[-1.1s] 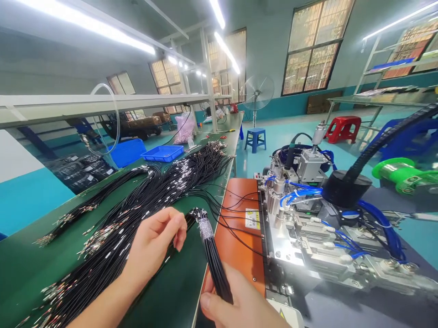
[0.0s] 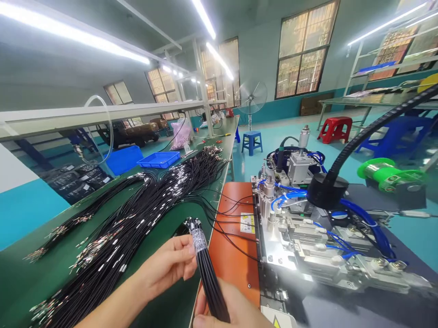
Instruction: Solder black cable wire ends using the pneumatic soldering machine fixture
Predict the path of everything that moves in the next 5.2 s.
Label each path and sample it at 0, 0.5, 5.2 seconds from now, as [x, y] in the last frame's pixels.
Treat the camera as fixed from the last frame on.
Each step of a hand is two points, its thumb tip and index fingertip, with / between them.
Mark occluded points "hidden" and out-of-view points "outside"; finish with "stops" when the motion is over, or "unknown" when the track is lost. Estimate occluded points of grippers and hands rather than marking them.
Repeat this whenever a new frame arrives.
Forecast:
bundle of black cables: [201, 246] [201, 263] hidden
left hand: [198, 248]/[199, 246] [226, 248]/[228, 251] [141, 231]/[141, 228]
right hand: [196, 327]/[199, 312] outside/[196, 322] unknown

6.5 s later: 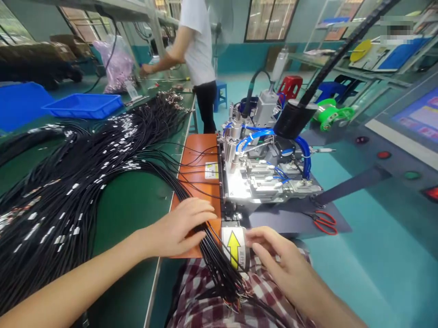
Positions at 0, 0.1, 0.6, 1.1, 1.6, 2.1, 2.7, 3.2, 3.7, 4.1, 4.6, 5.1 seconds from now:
single black cable: hidden hidden hidden [237, 252] [246, 224] [243, 221] [242, 225] [240, 229] [241, 227] [242, 226] [242, 223] [244, 227]
left hand: [200, 228]/[218, 217] [214, 240]/[221, 232] [240, 250]/[231, 257] [237, 255]/[247, 247] [249, 224]/[247, 234] [250, 221]/[244, 229] [251, 226]/[240, 231] [242, 233]/[240, 240] [249, 230]/[243, 232] [249, 228]/[243, 231] [249, 224]/[246, 226] [251, 229]/[245, 232]
right hand: [253, 244]/[246, 244] [255, 249]/[253, 260] [238, 298]/[234, 300] [257, 256]/[256, 265] [266, 221]/[259, 231] [260, 217]/[255, 227] [254, 216]/[250, 226] [252, 225]/[250, 230] [259, 215]/[258, 221] [250, 224]/[253, 229] [248, 229]/[251, 235] [252, 217]/[254, 224]

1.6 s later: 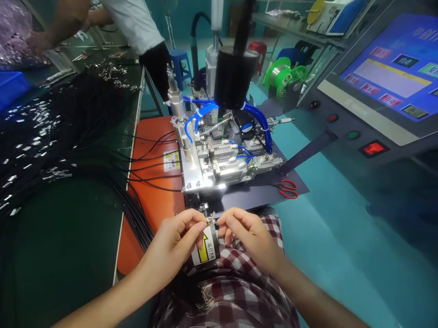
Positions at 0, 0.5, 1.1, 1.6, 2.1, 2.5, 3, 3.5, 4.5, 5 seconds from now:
left hand: [206, 223]/[207, 233] [208, 219]/[204, 228] [209, 225]/[199, 232] [203, 232]/[201, 241] [209, 228]/[204, 231] [208, 226]/[203, 231] [207, 223]/[206, 224] [210, 228]/[205, 231] [206, 224]/[205, 224] [204, 224]/[205, 228]
right hand: [224, 215]/[219, 227] [218, 211]/[216, 222] [212, 212]/[210, 223] [211, 222]/[209, 228] [218, 209]/[218, 215] [210, 221]/[214, 225] [208, 227]/[211, 234] [211, 213]/[214, 220] [209, 223]/[211, 229] [210, 222]/[213, 226]

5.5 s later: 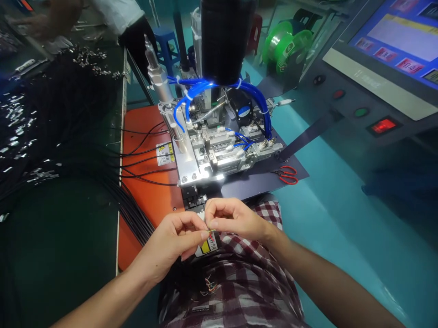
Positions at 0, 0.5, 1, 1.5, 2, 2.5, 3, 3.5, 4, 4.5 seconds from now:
single black cable: [204, 231] [201, 223] [197, 219] [196, 218] [197, 218] [199, 220] [206, 225] [198, 200] stops
left hand: [211, 230]/[205, 236] [208, 222]/[202, 231] [202, 217]/[199, 227] [200, 215]/[198, 225] [200, 216]/[199, 225] [203, 218]/[201, 228] [208, 226]/[211, 228] [192, 206]/[202, 203] [189, 208]/[204, 199] [189, 208]/[203, 198]
right hand: [208, 223]/[211, 226] [208, 219]/[210, 222] [203, 218]/[205, 219] [201, 217]/[204, 220] [203, 218]/[206, 221] [208, 218]/[209, 225] [212, 221]/[217, 229] [209, 194]/[212, 201] stops

